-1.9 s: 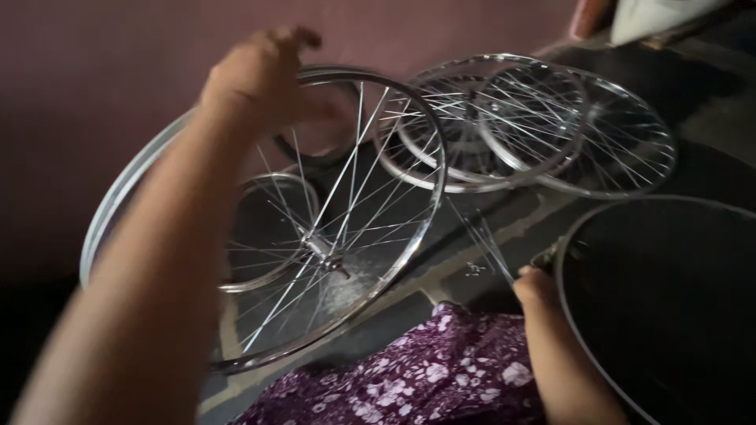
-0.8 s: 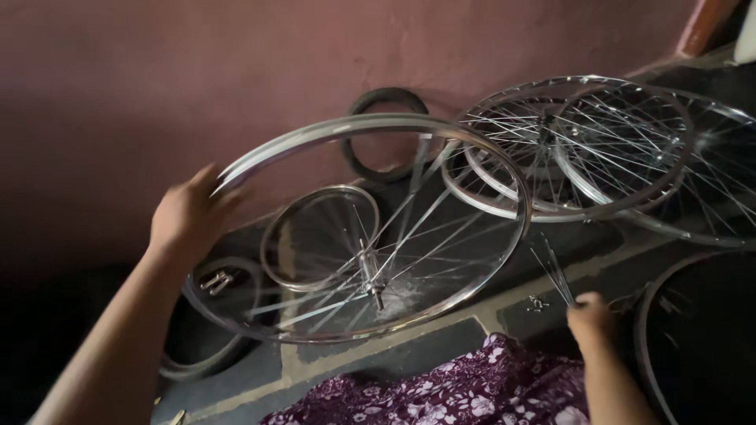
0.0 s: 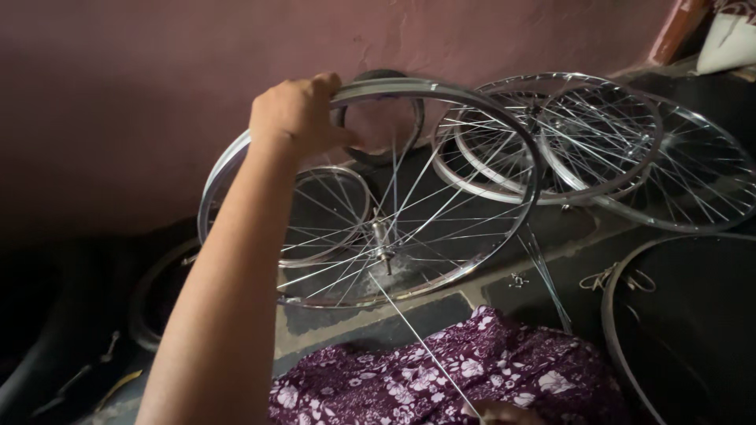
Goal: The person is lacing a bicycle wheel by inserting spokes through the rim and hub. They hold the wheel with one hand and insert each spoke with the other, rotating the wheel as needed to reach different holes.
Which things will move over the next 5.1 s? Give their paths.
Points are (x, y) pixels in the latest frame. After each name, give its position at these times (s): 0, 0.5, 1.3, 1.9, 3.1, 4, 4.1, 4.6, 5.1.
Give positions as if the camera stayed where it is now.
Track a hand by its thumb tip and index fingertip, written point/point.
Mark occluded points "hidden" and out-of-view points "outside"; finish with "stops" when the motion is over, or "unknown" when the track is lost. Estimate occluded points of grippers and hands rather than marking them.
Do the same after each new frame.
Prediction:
partly laced bicycle wheel: (376, 215) (378, 218) (375, 215) (371, 215) (365, 217) stops
thin metal spoke: (428, 349) (431, 327) (417, 309) (398, 321) hidden hidden hidden hidden hidden
thin metal spoke: hidden hidden hidden hidden hidden (554, 279) (559, 279) (573, 282) (560, 291)
left hand: (358, 146)/(333, 95) (367, 144)/(342, 94) (366, 137)/(338, 94) (354, 142)/(326, 96) (345, 134)/(321, 89) (334, 131)/(309, 97) (333, 133)/(310, 101) (327, 142)/(305, 107) (334, 135)/(314, 96)
right hand: (509, 406)/(484, 388) (476, 408)/(457, 387) (448, 367)/(437, 344) (410, 379)/(402, 352) (542, 281)/(551, 270) (571, 293)/(578, 297) (573, 300)/(578, 303) (569, 302)/(571, 310) (581, 311)/(586, 319)

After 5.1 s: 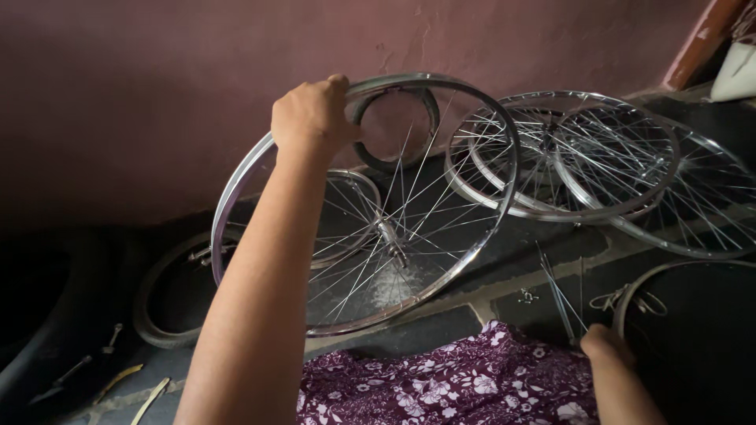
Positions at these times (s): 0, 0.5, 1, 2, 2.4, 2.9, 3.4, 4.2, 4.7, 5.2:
partly laced bicycle wheel: (378, 221) (372, 221) (375, 222) (389, 221) (395, 220) stops
thin metal spoke: (567, 302) (562, 307) (586, 304) (447, 290) (444, 298) (451, 294) (452, 294) (448, 298) (453, 294) (423, 271)
left hand: (357, 135)/(341, 96) (352, 133)/(333, 101) (353, 135)/(333, 102) (377, 133)/(359, 99) (371, 102)/(379, 90) (387, 98)/(396, 88) (386, 107)/(396, 88) (384, 103)/(395, 89) (377, 107)/(386, 88) (376, 106)/(385, 88)
right hand: (588, 323)/(592, 331) (567, 326)/(574, 327) (614, 336)/(615, 337) (480, 334)/(487, 329) (473, 341)/(476, 326) (485, 337)/(482, 331) (483, 333)/(484, 328) (479, 343)/(482, 328) (487, 339)/(486, 331) (447, 300)/(446, 295)

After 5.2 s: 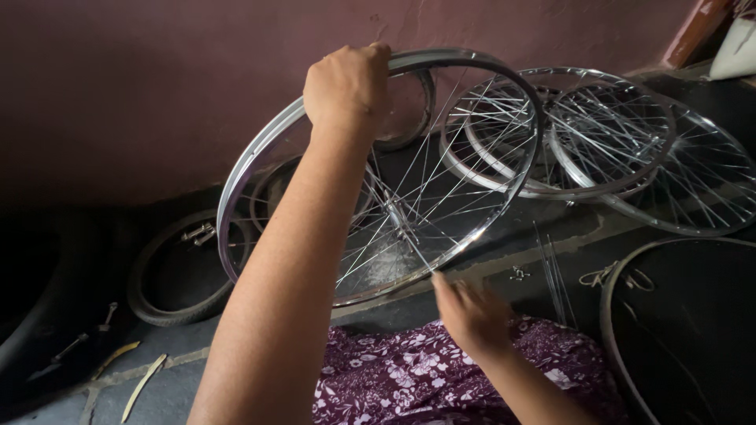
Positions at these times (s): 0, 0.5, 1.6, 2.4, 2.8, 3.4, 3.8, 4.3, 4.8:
partly laced bicycle wheel: (389, 197) (388, 201) (356, 202) (366, 200) (370, 198) (378, 202) (386, 201) stops
thin metal spoke: hidden hidden hidden (557, 281) (434, 336) (420, 326) (417, 299) (416, 298) hidden
left hand: (367, 82)/(376, 63) (370, 74)/(380, 61) (334, 108)/(307, 80) (339, 99)/(326, 68) (335, 79)/(343, 63) (361, 68)/(370, 58) (381, 63)/(389, 57) (383, 67)/(390, 61) (385, 69)/(391, 63)
right hand: (439, 279)/(438, 274) (409, 277)/(444, 247) (554, 315)/(570, 309) (578, 285)/(587, 283) (450, 363)/(450, 369) (418, 326)/(414, 326) (418, 297)/(413, 299) (415, 304)/(413, 304) (408, 261)/(405, 247)

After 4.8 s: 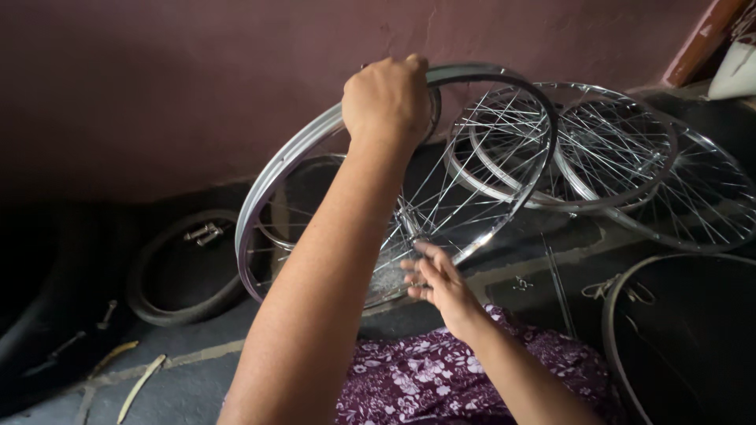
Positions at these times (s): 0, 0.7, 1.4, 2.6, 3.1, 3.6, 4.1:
partly laced bicycle wheel: (403, 204) (391, 209) (378, 203) stops
thin metal spoke: hidden hidden (547, 278) (458, 281) (441, 289) (434, 278) (434, 275)
left hand: (409, 81)/(414, 75) (365, 96)/(370, 86) (352, 92)/(352, 71) (352, 81)/(357, 75) (355, 83)/(358, 74) (354, 70)/(359, 70) (351, 66)/(352, 70)
right hand: (419, 265)/(414, 252) (429, 258)/(442, 234) (555, 303)/(558, 306) (511, 354)/(503, 340) (479, 344)/(477, 327) (468, 317)/(462, 305) (464, 310)/(457, 301)

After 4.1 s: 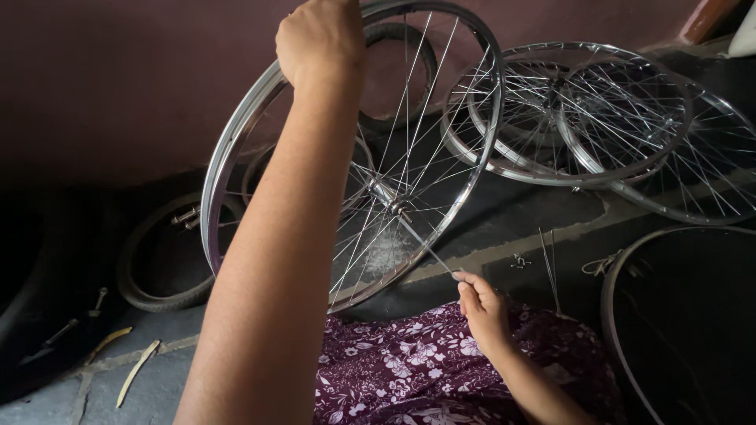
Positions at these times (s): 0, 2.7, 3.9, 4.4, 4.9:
thin metal spoke: (430, 251) (431, 250) (379, 201) (377, 191) hidden
left hand: (333, 21)/(335, 26) (343, 37)/(338, 43) (330, 42)/(328, 45) (341, 46)/(344, 43) (349, 45)/(348, 40)
right hand: (461, 286)/(454, 277) (464, 288)/(456, 278) (402, 243)/(406, 236) (398, 233)/(400, 234) (396, 270)/(432, 242)

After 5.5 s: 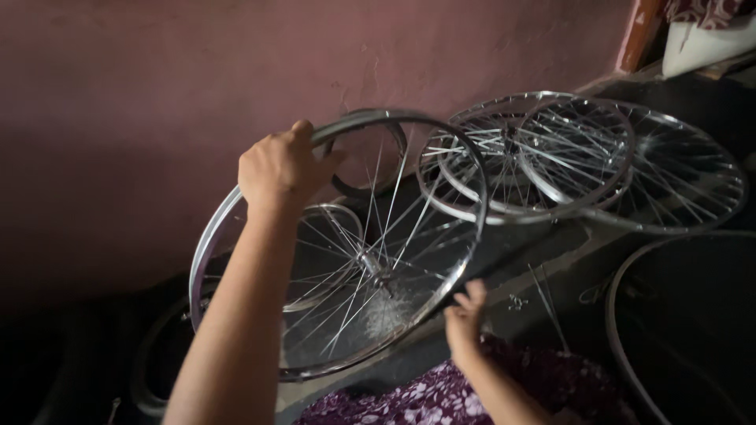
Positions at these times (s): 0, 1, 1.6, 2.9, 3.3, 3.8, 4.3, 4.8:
partly laced bicycle wheel: (354, 254) (302, 265) (317, 249) (322, 242) (319, 244) (316, 242) (319, 245) (311, 252)
left hand: (347, 155)/(308, 149) (251, 186)/(246, 126) (283, 159)/(275, 139) (279, 149)/(282, 130) (264, 152)/(265, 131) (265, 148)/(268, 129) (267, 150)/(272, 132) (261, 152)/(262, 148)
right hand: (448, 304)/(475, 270) (392, 341)/(385, 314) (425, 299)/(421, 286) (459, 307)/(455, 299) (484, 323)/(488, 324) (438, 320)/(433, 323) (469, 321)/(471, 333) (488, 286)/(490, 268)

